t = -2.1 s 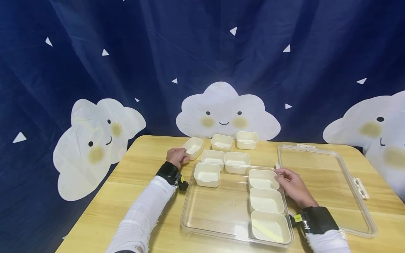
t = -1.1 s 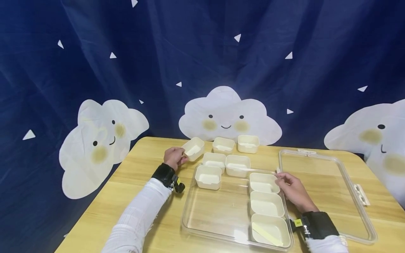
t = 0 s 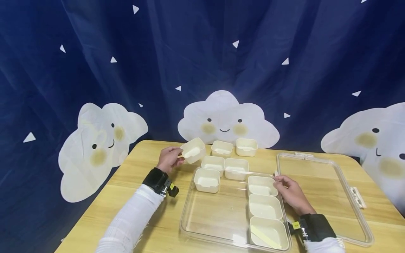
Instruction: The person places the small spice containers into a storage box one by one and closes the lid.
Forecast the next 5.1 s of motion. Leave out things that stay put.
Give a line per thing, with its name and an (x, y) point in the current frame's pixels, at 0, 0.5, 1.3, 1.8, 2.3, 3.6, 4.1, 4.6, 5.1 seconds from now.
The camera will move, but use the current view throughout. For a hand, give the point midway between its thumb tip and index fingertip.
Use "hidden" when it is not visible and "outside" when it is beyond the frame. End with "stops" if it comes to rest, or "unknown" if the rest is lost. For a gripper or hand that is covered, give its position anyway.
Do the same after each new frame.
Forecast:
small cream plastic container: (193, 150) (201, 153) (214, 160) (221, 166) (226, 171) (234, 178) (235, 179) (235, 181) (234, 183)
left hand: (181, 150) (188, 151) (200, 157) (209, 162) (214, 165) (223, 172) (224, 172) (224, 173) (223, 176)

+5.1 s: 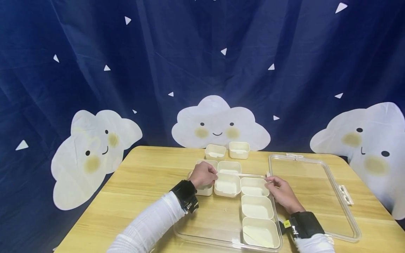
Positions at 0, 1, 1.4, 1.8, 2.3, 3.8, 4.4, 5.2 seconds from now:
left hand: (216, 178) (216, 177) (215, 175) (208, 168) (200, 160) (193, 167) (192, 166) (191, 162)

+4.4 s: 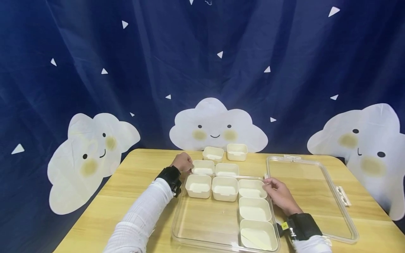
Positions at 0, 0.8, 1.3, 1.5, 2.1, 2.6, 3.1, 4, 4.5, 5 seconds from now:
small cream plastic container: (203, 168) (202, 165) (201, 162) (199, 162) (200, 157) (201, 157) (202, 160) (204, 165) (204, 169) (202, 172)
left hand: (190, 169) (189, 164) (189, 162) (188, 160) (188, 156) (189, 155) (190, 158) (192, 162) (193, 166) (192, 170)

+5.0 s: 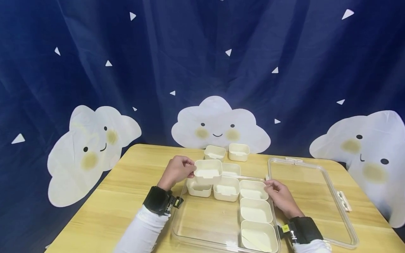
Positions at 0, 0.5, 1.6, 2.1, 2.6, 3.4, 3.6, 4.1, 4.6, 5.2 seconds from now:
small cream plastic container: (208, 171) (209, 175) (218, 189) (221, 194) (224, 198) (226, 205) stops
left hand: (194, 168) (194, 173) (204, 181) (208, 186) (210, 190) (213, 196) (213, 197) (212, 199) stops

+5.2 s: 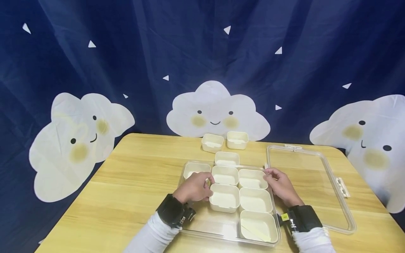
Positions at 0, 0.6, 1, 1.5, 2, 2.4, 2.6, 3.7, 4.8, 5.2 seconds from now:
left hand: (211, 191) (212, 190) (212, 190) (209, 184) (207, 173) (204, 158) (203, 155) (199, 142) stops

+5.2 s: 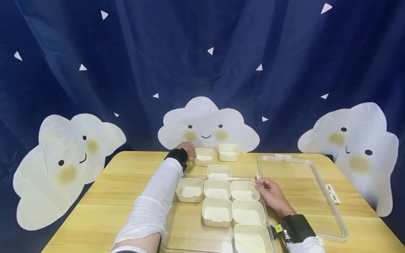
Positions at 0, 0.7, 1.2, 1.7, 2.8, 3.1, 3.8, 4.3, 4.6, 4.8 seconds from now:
small cream plastic container: (204, 157) (199, 160) (197, 160) (198, 158) (197, 157) (197, 158) (195, 164) (194, 173) (193, 178) (192, 181)
left hand: (193, 157) (186, 160) (184, 159) (186, 157) (186, 154) (185, 155) (182, 162) (181, 172) (179, 176) (178, 179)

